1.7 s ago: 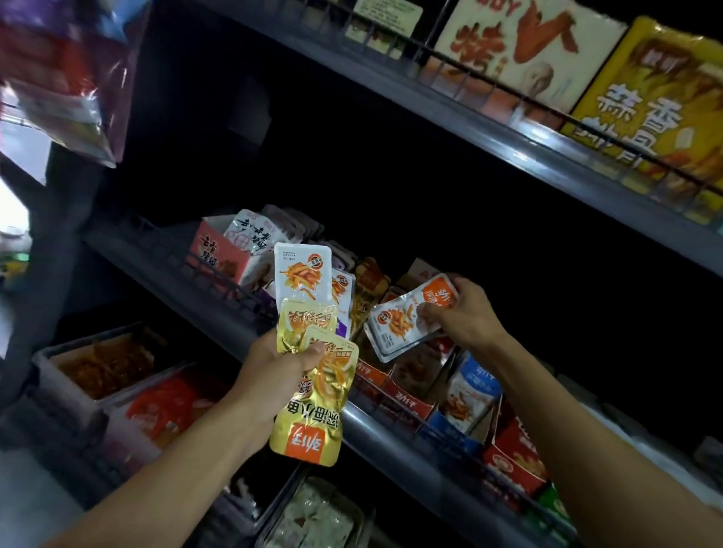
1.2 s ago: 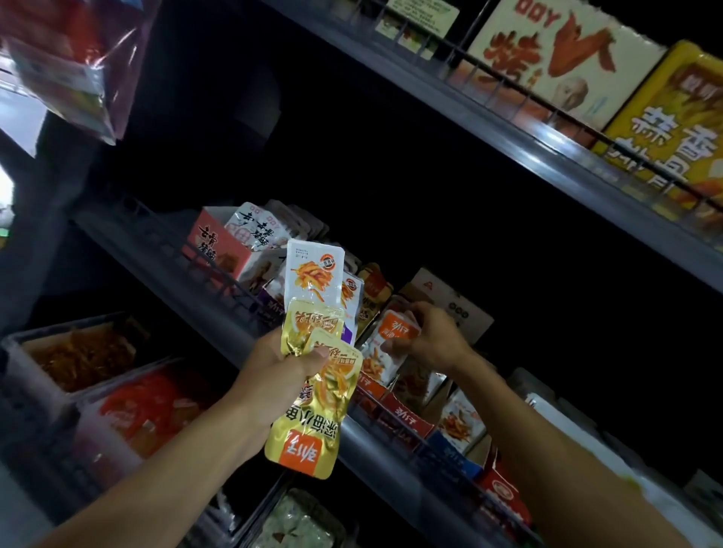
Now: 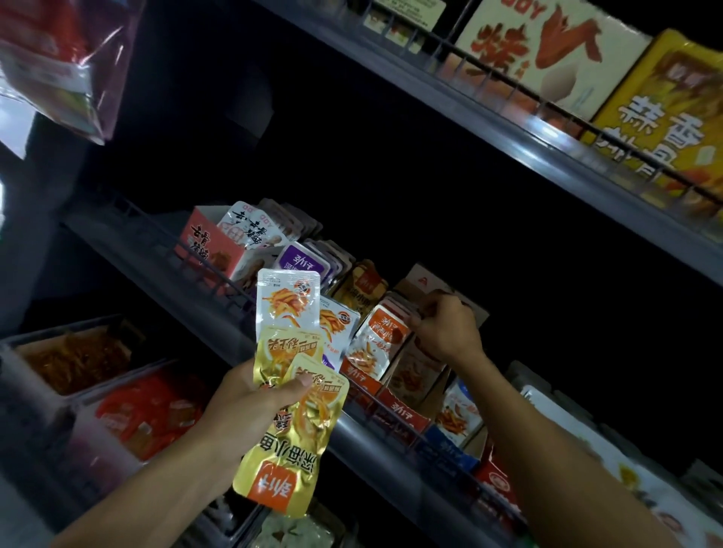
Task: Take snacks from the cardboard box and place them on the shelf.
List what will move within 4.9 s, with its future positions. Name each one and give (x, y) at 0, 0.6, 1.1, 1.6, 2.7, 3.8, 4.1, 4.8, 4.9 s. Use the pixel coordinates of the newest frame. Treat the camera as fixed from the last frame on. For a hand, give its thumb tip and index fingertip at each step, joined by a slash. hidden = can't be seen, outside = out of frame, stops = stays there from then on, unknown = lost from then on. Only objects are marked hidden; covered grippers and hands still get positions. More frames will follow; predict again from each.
pair of gold snack packets: (290, 429) (331, 487) (273, 537) (297, 467) (259, 457) (359, 289) (345, 290) (331, 302) (332, 302)
pair of purple and white snack packets: (296, 311) (294, 325) (242, 338) (221, 374) (218, 420) (231, 309) (235, 302) stops
left hand: (313, 383)/(315, 371) (281, 355)/(306, 363) (245, 359)/(265, 365) (222, 392)/(235, 370) (259, 416)/(260, 382) (258, 303)/(255, 286) (260, 292)/(258, 278) (263, 289)/(263, 276) (258, 287)/(255, 276)
right hand: (409, 314)/(422, 307) (319, 445)/(323, 428) (285, 476)/(284, 463) (322, 415)/(322, 394) (324, 410)/(315, 404) (389, 288)/(389, 286) (379, 279)/(381, 278) (362, 294)/(369, 286) (364, 292)/(371, 285)

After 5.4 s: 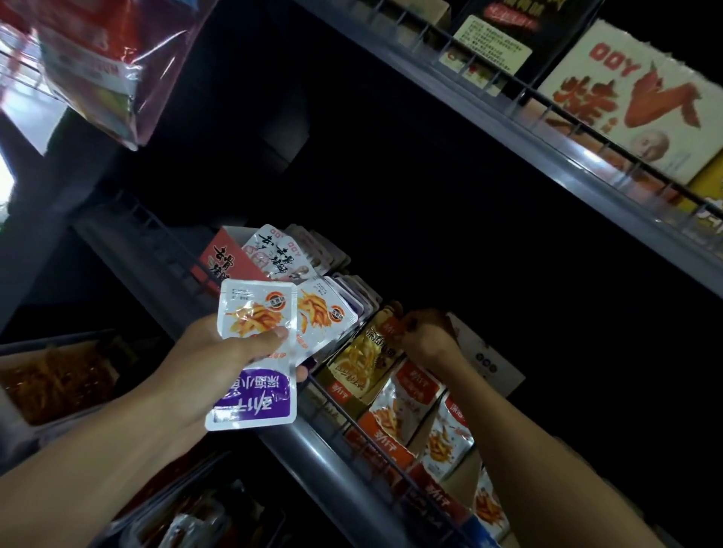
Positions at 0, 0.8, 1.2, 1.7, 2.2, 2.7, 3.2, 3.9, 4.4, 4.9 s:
pair of purple and white snack packets: (263, 350) (300, 419) (295, 436) (343, 433) (362, 420) (355, 305) (325, 310) (328, 315) (316, 309) (322, 308)
left hand: (293, 331)/(287, 322) (314, 398)/(324, 398) (307, 405)/(310, 408) (327, 426)/(327, 429) (325, 406)/(327, 422) (309, 363)/(311, 323) (302, 357)/(301, 329) (293, 329)/(298, 326) (286, 320)/(286, 327) (318, 320)/(315, 285)
right hand: (390, 334)/(396, 331) (374, 395)/(368, 395) (297, 510)/(316, 428) (378, 430)/(375, 442) (377, 413)/(373, 396) (364, 302)/(378, 288) (329, 300)/(347, 268) (346, 297)/(355, 278) (334, 290)/(342, 271) (350, 292)/(342, 286)

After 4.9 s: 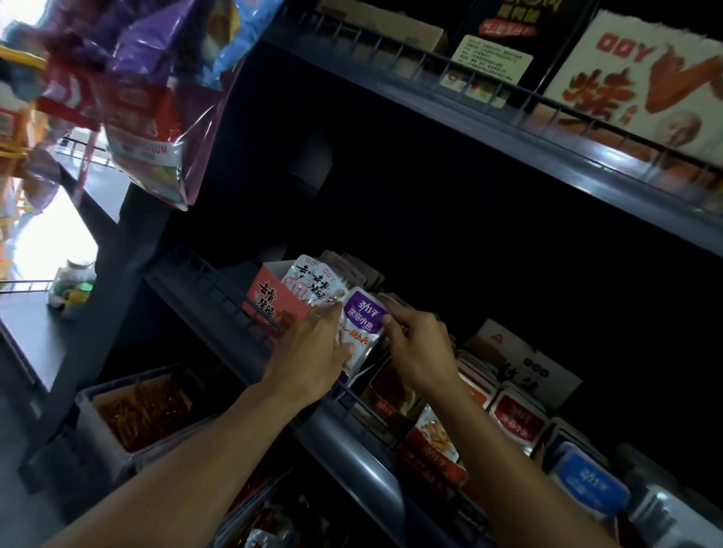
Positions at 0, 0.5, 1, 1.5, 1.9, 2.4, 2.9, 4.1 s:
left hand: (357, 341)/(351, 308) (326, 335)/(321, 312) outside unknown
right hand: (383, 312)/(375, 306) (378, 307)/(395, 275) (201, 423)/(226, 395) outside outside outside outside unknown

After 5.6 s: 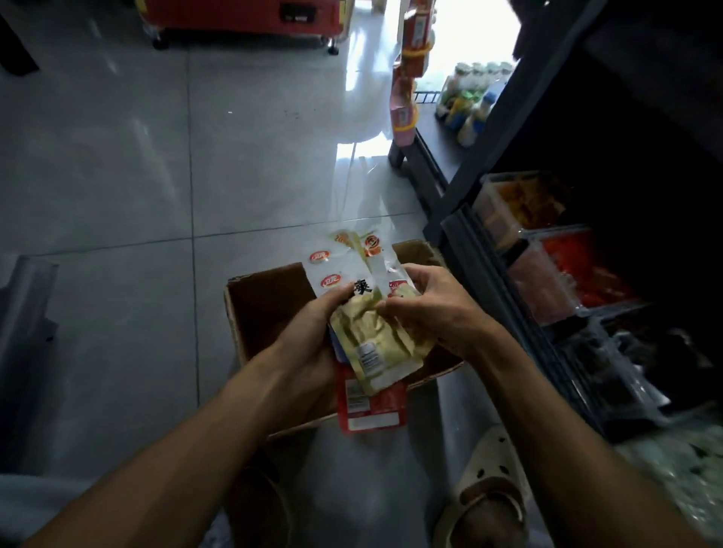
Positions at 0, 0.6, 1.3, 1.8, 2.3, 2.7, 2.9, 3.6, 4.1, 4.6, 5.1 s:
olive and white konjac packet: (364, 322) (504, 287) outside hidden hidden hidden hidden hidden hidden hidden hidden
blue and white konjac packet: (338, 345) (449, 278) hidden hidden hidden hidden hidden hidden hidden hidden hidden
olive and white konjac packet: hidden (432, 190) outside hidden hidden hidden hidden hidden hidden hidden hidden
red and white fish snack packet: (378, 255) (488, 194) outside hidden hidden hidden hidden hidden hidden hidden hidden
red and white konjac packets: (371, 395) outside hidden hidden hidden hidden hidden hidden hidden hidden hidden
left hand: (361, 286)/(382, 288) (502, 288)/(487, 277) outside unknown
right hand: (378, 308)/(374, 281) (530, 293)/(557, 228) outside unknown

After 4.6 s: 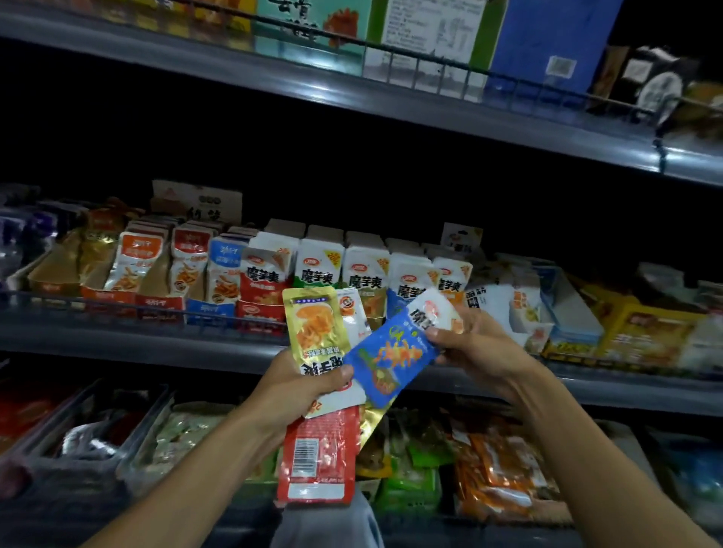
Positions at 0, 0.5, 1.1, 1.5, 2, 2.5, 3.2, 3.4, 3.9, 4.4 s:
blue and white konjac packet: (402, 346) (437, 284) (412, 294) (404, 298) stops
olive and white konjac packet: (322, 348) (332, 349) (325, 356) (347, 365) (356, 334) (371, 383) (390, 277) (393, 285) (376, 286) (382, 281)
gold snack packet: (371, 418) (383, 383) (375, 390) (388, 422) (357, 420) (333, 422) (333, 363) (332, 365) (325, 368) (332, 372)
red and white fish snack packet: (352, 313) (359, 320) (354, 324) (373, 333) (306, 325) (295, 315) (283, 310) stops
red and white konjac packets: (319, 450) (333, 440) (318, 447) (318, 470) (300, 436) (287, 421) (296, 404) (294, 401) (284, 404) (288, 408)
left hand: (352, 374)/(347, 360) (367, 372)/(356, 358) (346, 377)/(343, 365) (365, 392)/(362, 368) (332, 385)/(331, 365) (314, 372)/(310, 358) (310, 355)/(303, 346) (310, 353)/(303, 346) (302, 358)/(298, 348) (309, 360)/(305, 348)
right hand: (420, 331)/(419, 320) (452, 278)/(458, 272) (423, 284)/(433, 267) (340, 341)/(364, 314) (356, 319)/(364, 325) (357, 362)/(358, 357) (409, 268)/(412, 269) (422, 270)/(415, 267) (395, 259)/(388, 247) (390, 261)/(388, 246)

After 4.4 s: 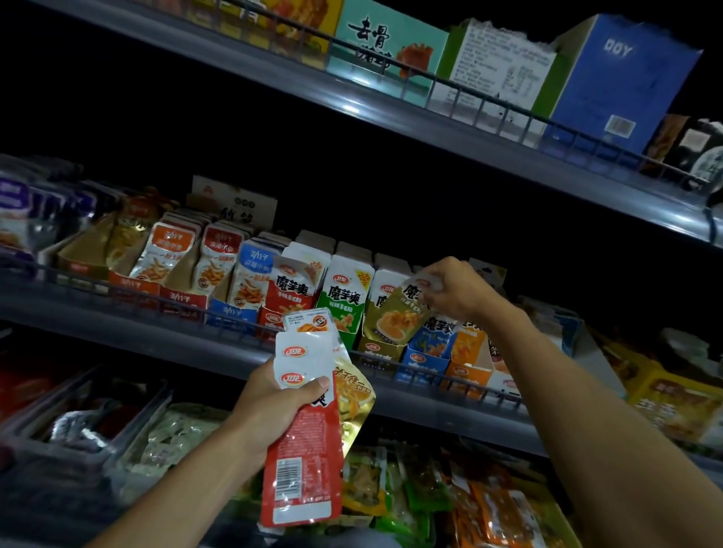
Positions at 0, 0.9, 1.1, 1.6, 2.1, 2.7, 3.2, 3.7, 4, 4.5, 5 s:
olive and white konjac packet: (407, 308) (384, 306) (384, 306) (384, 306) (384, 306) hidden hidden hidden hidden hidden hidden
gold snack packet: (352, 398) (330, 389) (317, 380) (288, 364) (149, 309) (131, 196) (128, 226) (136, 227) (114, 223) stops
red and white fish snack packet: (312, 325) (280, 313) (256, 303) (201, 315) (35, 260) outside (12, 232) (19, 239) (38, 234) (139, 297) (166, 274)
red and white konjac packets: (303, 429) (275, 431) (259, 421) (183, 435) (85, 394) (6, 323) (7, 323) (9, 324) (16, 323) (49, 322) (84, 333)
left hand: (331, 382)/(327, 367) (295, 372)/(298, 364) (273, 362)/(277, 350) (206, 370)/(217, 359) (88, 319)/(85, 305) (15, 264)/(17, 257) (20, 268)/(26, 258) (24, 272)/(35, 263) (26, 263)/(49, 259) (49, 270)/(59, 271) (102, 279)/(113, 275)
right hand: (419, 290)/(419, 275) (357, 296)/(373, 299) (318, 374)/(330, 374) (272, 322)/(275, 333) (171, 296)/(189, 297) (150, 180)/(152, 185) (132, 212)/(136, 211) (141, 212)/(148, 206) (72, 184)/(88, 202) (153, 285)/(144, 290) (172, 255)/(176, 264)

